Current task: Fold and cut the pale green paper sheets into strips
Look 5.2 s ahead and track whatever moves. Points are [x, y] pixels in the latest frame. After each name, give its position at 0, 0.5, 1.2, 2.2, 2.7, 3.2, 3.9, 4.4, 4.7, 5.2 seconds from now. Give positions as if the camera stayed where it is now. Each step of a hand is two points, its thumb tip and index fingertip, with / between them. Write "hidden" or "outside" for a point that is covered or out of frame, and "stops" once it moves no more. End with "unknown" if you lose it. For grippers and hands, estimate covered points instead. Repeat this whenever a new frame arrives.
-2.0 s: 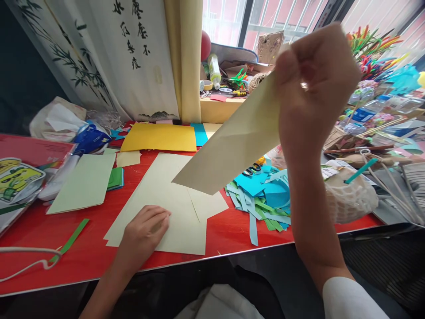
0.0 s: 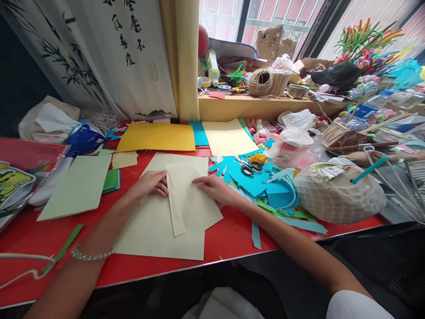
stack of pale green paper sheets: [194, 197] [191, 187] [197, 185] [191, 194] [194, 192] [194, 190] [194, 192] [201, 202] [202, 203] [196, 201]
left hand: [175, 173]/[171, 181] [176, 170]/[171, 173] [182, 171]/[179, 166] [172, 165]/[165, 151] [172, 166]/[170, 153] [165, 163]/[167, 149] [168, 163]/[169, 153] [179, 170]/[176, 159] [178, 169]/[175, 170] [178, 166]/[177, 170]
right hand: [198, 184]/[190, 184] [204, 169]/[199, 163] [207, 170]/[202, 170] [200, 176]/[198, 181] [204, 173]/[202, 180] [206, 172]/[203, 179] [205, 173]/[201, 177] [208, 168]/[202, 167] [207, 165]/[203, 163] [207, 162]/[202, 163]

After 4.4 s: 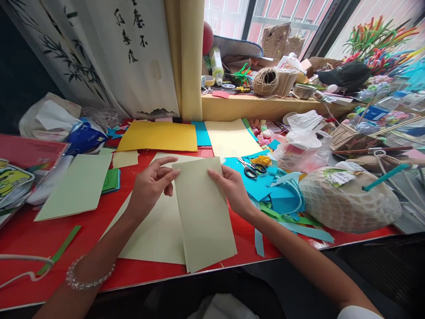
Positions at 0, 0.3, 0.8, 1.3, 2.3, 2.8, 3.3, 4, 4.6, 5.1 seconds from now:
stack of pale green paper sheets: [204, 213] [205, 214] [202, 213] [203, 212] [201, 212] [199, 214] [198, 215] [201, 214] [192, 193] [196, 180]
left hand: [180, 172]/[178, 160] [180, 171]/[176, 171] [180, 168]/[178, 172] [182, 166]/[180, 171] [180, 167]/[180, 159] [179, 167]/[177, 159] [178, 167]/[177, 160] [179, 169]/[178, 162] [168, 159]/[160, 151] [184, 173]/[184, 169]
right hand: [211, 171]/[205, 169] [210, 168]/[206, 165] [210, 164]/[204, 165] [211, 164]/[206, 164] [212, 162]/[206, 166] [209, 167]/[204, 166] [209, 169]/[204, 165] [210, 166]/[205, 167] [204, 174]/[197, 176] [208, 170]/[202, 166]

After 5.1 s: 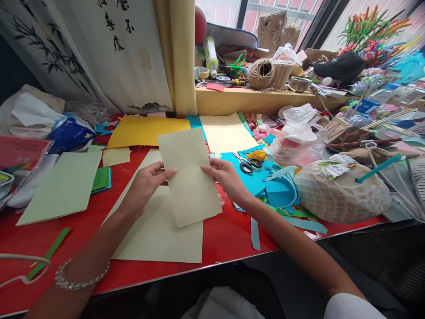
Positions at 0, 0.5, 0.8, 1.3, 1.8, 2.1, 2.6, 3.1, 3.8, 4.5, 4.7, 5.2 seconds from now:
stack of pale green paper sheets: [190, 177] [186, 170] [180, 166] [170, 159] [147, 142] [146, 139] [149, 138] [148, 137] [146, 137] [152, 140] [153, 140] [155, 142]
black-handled scissors: [248, 163] [245, 163] [244, 163] [241, 137] [210, 186] [210, 189] [210, 186] stops
left hand: [177, 170]/[178, 166] [180, 174]/[181, 172] [175, 172]/[174, 168] [166, 165]/[165, 163] [147, 153]/[144, 151] [148, 153]/[145, 148] [153, 154]/[152, 150] [153, 154]/[151, 149] [151, 154]/[150, 149] [156, 156]/[155, 152] stops
right hand: [202, 166]/[196, 162] [225, 158]/[224, 154] [253, 166]/[251, 164] [245, 147]/[246, 125] [203, 194]/[199, 192] [201, 196]/[196, 195] [202, 196]/[198, 193] [200, 196]/[200, 198] stops

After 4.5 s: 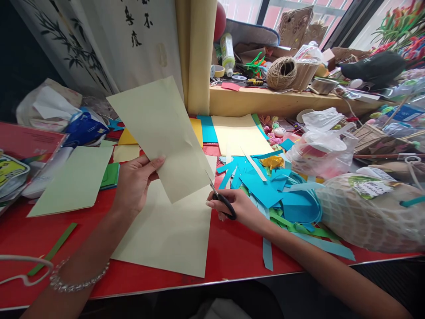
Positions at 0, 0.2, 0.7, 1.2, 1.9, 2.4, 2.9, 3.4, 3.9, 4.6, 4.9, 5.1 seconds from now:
stack of pale green paper sheets: [163, 139] [164, 139] [167, 141] [171, 144] [175, 148] [178, 151] [180, 152] [185, 156] [185, 157] [188, 161] [190, 163] [191, 164]
left hand: [166, 156]/[166, 153] [166, 156]/[166, 153] [168, 158]/[167, 155] [171, 160]/[171, 158] [174, 163]/[175, 161] [177, 164]/[177, 163] [176, 164]/[177, 164] [181, 169]/[182, 166] [182, 169]/[182, 167] [184, 172]/[184, 170] stops
right hand: [209, 205]/[211, 208] [209, 205]/[211, 208] [209, 204]/[211, 208] [209, 201]/[210, 207] [208, 201]/[210, 207] [210, 199]/[213, 208] [210, 198]/[220, 209] [211, 196]/[221, 205] [211, 196]/[221, 205] [211, 195]/[221, 206] [213, 195]/[219, 204] [213, 195]/[218, 204]

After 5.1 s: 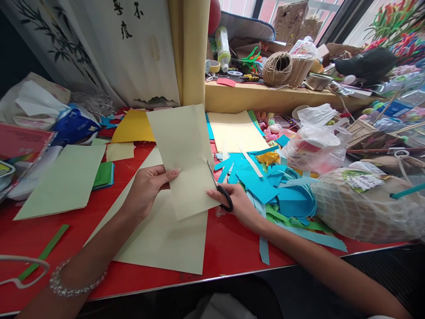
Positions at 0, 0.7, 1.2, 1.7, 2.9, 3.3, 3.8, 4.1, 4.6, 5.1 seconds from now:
stack of pale green paper sheets: [186, 161] [189, 165] [193, 169] [194, 172] [198, 178] [180, 164] [203, 189] [202, 195] [190, 189] [188, 184]
black-handled scissors: [218, 187] [220, 187] [221, 186] [221, 185] [222, 182] [223, 187] [240, 167] [240, 168] [245, 167] [227, 189]
left hand: [181, 170]/[182, 169] [184, 174]/[185, 171] [187, 174]/[187, 173] [189, 175]/[189, 175] [191, 178]/[192, 177] [178, 170]/[177, 168] [197, 186]/[200, 183] [199, 190]/[201, 185] [191, 180]/[191, 176] [188, 177]/[187, 172]
right hand: [209, 192]/[214, 201] [209, 190]/[217, 201] [210, 189]/[219, 200] [210, 189]/[216, 198] [212, 186]/[216, 196] [212, 188]/[210, 196] [226, 173]/[224, 161] [226, 175]/[222, 166] [234, 168]/[225, 170] [214, 193]/[226, 209]

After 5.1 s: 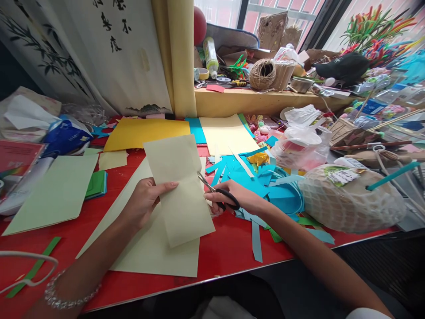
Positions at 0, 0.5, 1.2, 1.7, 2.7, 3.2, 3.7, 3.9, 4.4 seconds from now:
stack of pale green paper sheets: [180, 189] [184, 193] [187, 194] [188, 195] [191, 199] [192, 202] [195, 207] [196, 207] [199, 213]
left hand: [180, 182]/[179, 176] [183, 186]/[184, 179] [186, 190]/[188, 180] [185, 191]/[189, 181] [187, 192]/[191, 182] [189, 195]/[194, 187] [193, 198]/[197, 190] [194, 197]/[198, 191] [198, 201]/[202, 195]
right hand: [205, 196]/[217, 210] [200, 193]/[213, 211] [199, 191]/[209, 203] [198, 193]/[210, 203] [199, 192]/[211, 205] [201, 190]/[210, 203] [201, 188]/[211, 202] [202, 188]/[210, 200] [205, 185]/[214, 197]

